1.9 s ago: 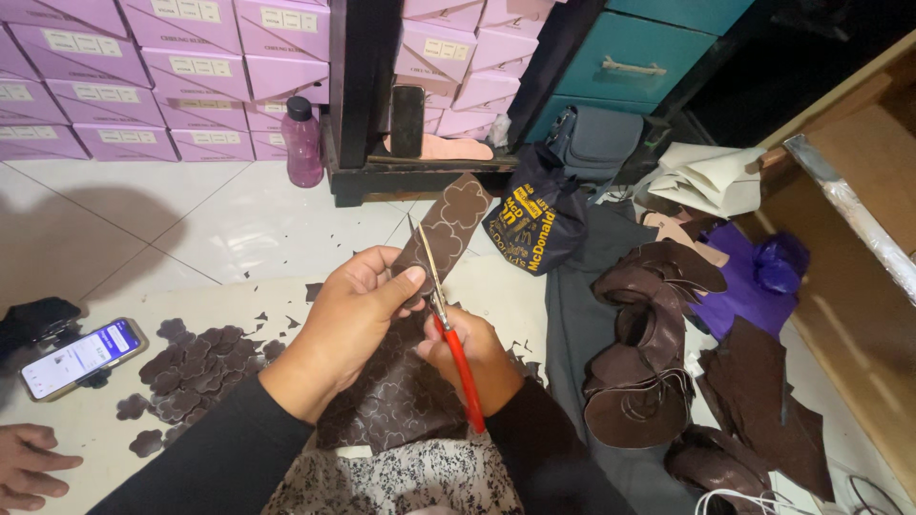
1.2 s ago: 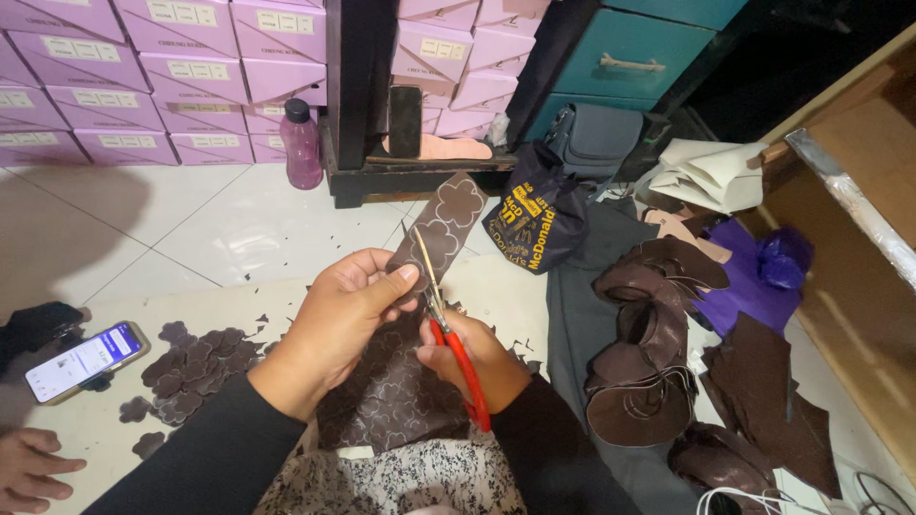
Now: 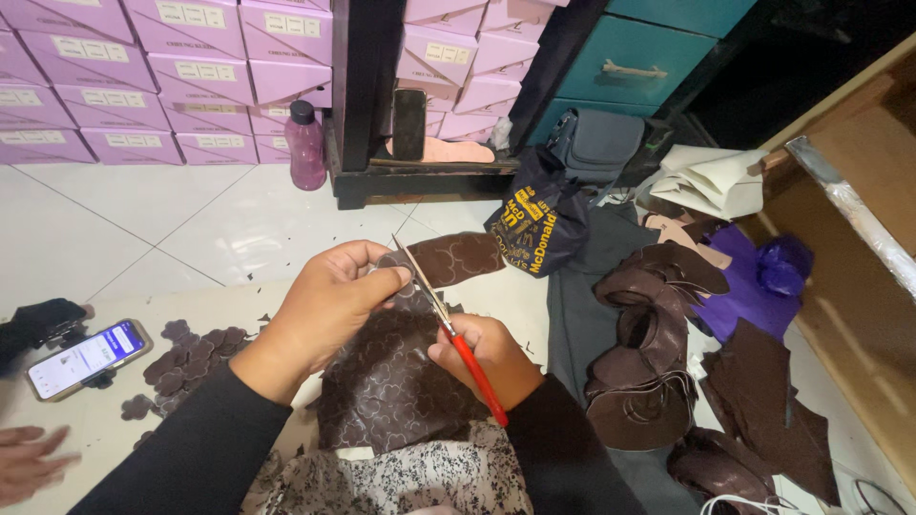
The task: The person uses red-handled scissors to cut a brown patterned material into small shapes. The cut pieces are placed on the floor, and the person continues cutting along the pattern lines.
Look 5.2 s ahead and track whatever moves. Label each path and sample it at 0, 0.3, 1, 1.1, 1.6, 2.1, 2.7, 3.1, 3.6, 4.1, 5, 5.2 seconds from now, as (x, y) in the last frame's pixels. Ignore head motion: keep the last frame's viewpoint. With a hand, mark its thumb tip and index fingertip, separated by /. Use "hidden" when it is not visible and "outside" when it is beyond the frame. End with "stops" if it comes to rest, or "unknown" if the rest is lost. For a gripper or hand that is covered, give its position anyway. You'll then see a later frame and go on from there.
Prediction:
red-handled scissors: (451, 330) (452, 331) (446, 318) (446, 318) (445, 319) (448, 323) (446, 321) (444, 327) (449, 331) (447, 331) (432, 331) (433, 331)
brown flower-patterned strip: (455, 257) (456, 257) (474, 272) (474, 273) (473, 276) (469, 281) (462, 287) (454, 303) (457, 311) (458, 319) (424, 267) (400, 271)
left hand: (403, 274)/(408, 270) (402, 270)/(404, 262) (414, 271)/(417, 273) (414, 270)/(419, 273) (414, 272)/(416, 278) (409, 268)/(408, 275) (407, 265)/(411, 261) (409, 273)/(412, 278) (405, 278)/(407, 280) (405, 282)/(409, 283) (391, 264)/(389, 268) (396, 282)/(398, 291)
right hand: (433, 351)/(449, 357) (430, 345)/(443, 356) (431, 339)/(433, 349) (431, 338)/(436, 352) (428, 342)/(435, 350) (430, 343)/(441, 355) (429, 338)/(439, 350) (423, 348)/(436, 355) (430, 353)/(439, 359) (430, 357)/(440, 356) (436, 325)/(401, 376) (426, 341)/(416, 372)

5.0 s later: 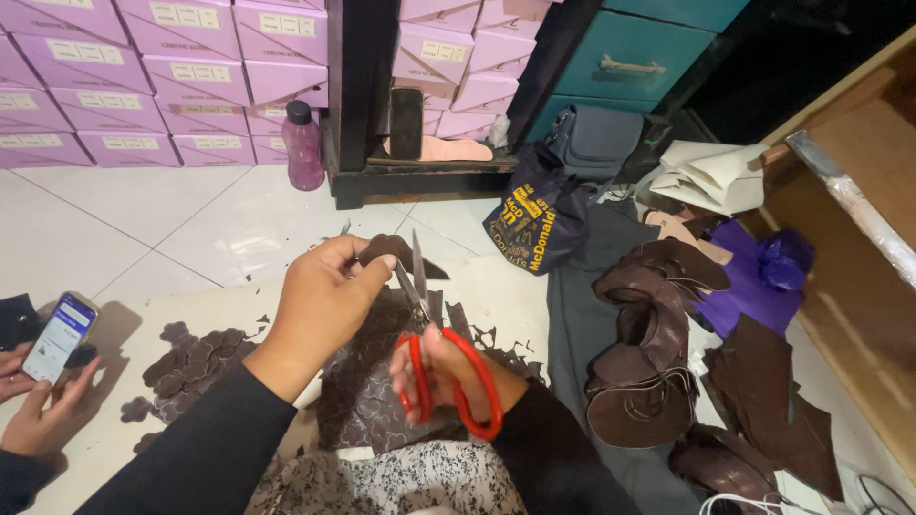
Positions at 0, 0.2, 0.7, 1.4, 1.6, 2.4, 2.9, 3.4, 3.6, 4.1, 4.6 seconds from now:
red-handled scissors: (431, 329) (432, 329) (439, 329) (446, 333) (448, 332) (448, 331) (451, 329) (451, 325) (451, 324) (449, 326) (453, 319)
brown flower-patterned strip: (422, 265) (398, 269) (433, 299) (440, 305) (442, 302) (455, 301) (463, 295) (468, 282) (467, 274) (450, 272) (463, 286)
small brown flower cutout: (384, 253) (385, 269) (391, 272) (390, 273) (392, 271) (410, 287) (411, 287) (417, 288) (417, 285) (406, 281) (409, 271)
left hand: (389, 262)/(387, 266) (394, 280)/(396, 289) (398, 280)/(403, 285) (397, 278)/(404, 283) (400, 275)/(407, 281) (415, 282)/(412, 280) (415, 282)/(411, 284) (417, 276)/(417, 278) (418, 275)/(420, 277) (410, 272)/(411, 271) (416, 267)/(415, 271)
right hand: (435, 323)/(400, 375) (425, 340)/(415, 371) (431, 335)/(429, 363) (430, 340)/(444, 367) (433, 340)/(440, 361) (439, 339)/(437, 361) (440, 334)/(444, 360) (437, 330)/(438, 351) (435, 327)/(436, 350) (434, 328)/(446, 359) (439, 322)/(449, 354)

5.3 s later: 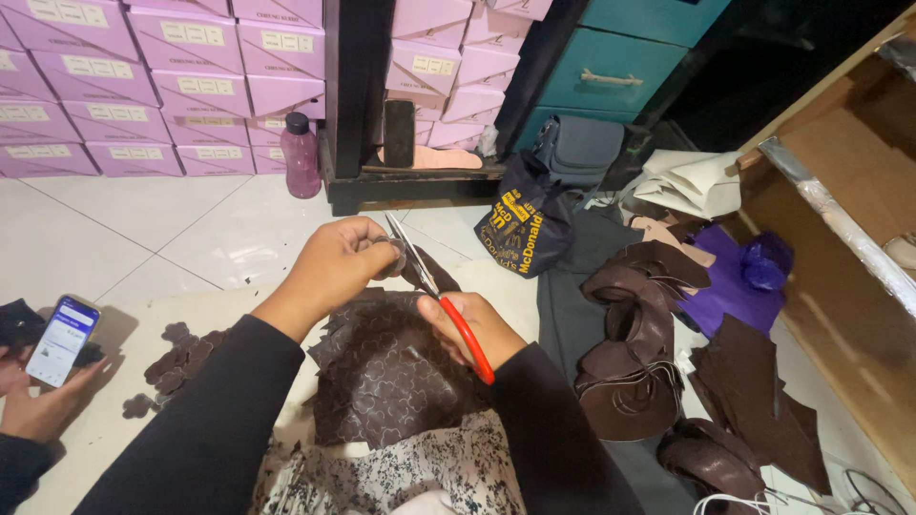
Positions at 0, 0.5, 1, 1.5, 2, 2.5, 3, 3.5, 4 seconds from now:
red-handled scissors: (439, 298) (464, 280) (443, 287) (464, 265) (483, 263) (521, 272) (540, 280) (540, 272) (558, 291)
brown flower-patterned strip: (434, 273) (415, 265) (403, 299) (430, 288) (447, 289) (470, 297) (489, 301) (474, 283) (493, 293)
small brown flower cutout: (391, 257) (369, 254) (372, 292) hidden hidden hidden hidden hidden hidden
left hand: (395, 248)/(392, 256) (370, 239)/(371, 248) (373, 278)/(375, 287) (321, 289)/(307, 298) (336, 276)/(301, 252) (446, 253)/(466, 268) (478, 292)/(477, 277) (456, 289)/(451, 272) (485, 286)/(485, 285)
right hand: (424, 301)/(444, 333) (444, 280)/(453, 307) (414, 299)/(428, 264) (444, 288)/(454, 276) (460, 286)/(470, 273) (485, 291)/(501, 285) (506, 295)/(524, 291) (503, 287)/(519, 280) (523, 298)/(541, 302)

